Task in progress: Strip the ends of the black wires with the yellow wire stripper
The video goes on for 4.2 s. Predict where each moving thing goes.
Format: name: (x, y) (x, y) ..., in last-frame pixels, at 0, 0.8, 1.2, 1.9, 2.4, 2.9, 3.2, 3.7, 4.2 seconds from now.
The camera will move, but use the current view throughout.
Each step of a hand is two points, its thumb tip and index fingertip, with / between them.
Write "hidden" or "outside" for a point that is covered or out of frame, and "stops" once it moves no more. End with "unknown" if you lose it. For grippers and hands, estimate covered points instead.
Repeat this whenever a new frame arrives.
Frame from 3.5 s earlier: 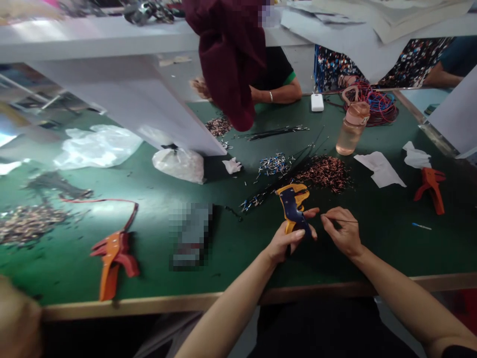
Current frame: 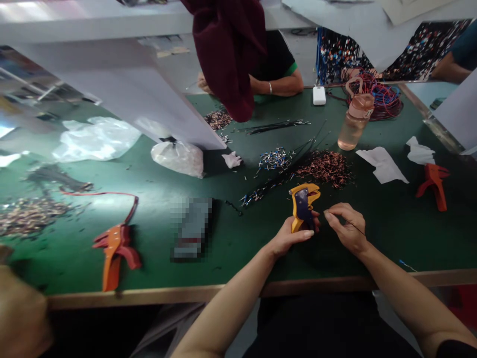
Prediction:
yellow and blue wire stripper: (303, 206) (301, 207) (298, 204) (306, 214) (305, 215) (306, 215) (305, 217) (291, 202) (292, 207)
thin black wire with blue tip: (361, 233) (361, 234) (367, 218) (360, 208) (357, 206) (356, 206) (357, 206) (368, 225) (313, 265)
left hand: (312, 235)/(317, 217) (317, 226)/(308, 232) (307, 233)/(314, 222) (311, 245)/(321, 232) (315, 242)/(316, 235) (313, 242)/(318, 233) (318, 235)/(310, 238) (305, 226)/(312, 212) (299, 233)/(313, 221)
right hand: (326, 213)/(322, 219) (325, 214)/(321, 221) (335, 206)/(335, 213) (335, 202)/(336, 207) (334, 202)/(335, 208) (332, 202)/(333, 207) (333, 202)/(333, 208) (331, 206)/(330, 211) (325, 208)/(319, 211)

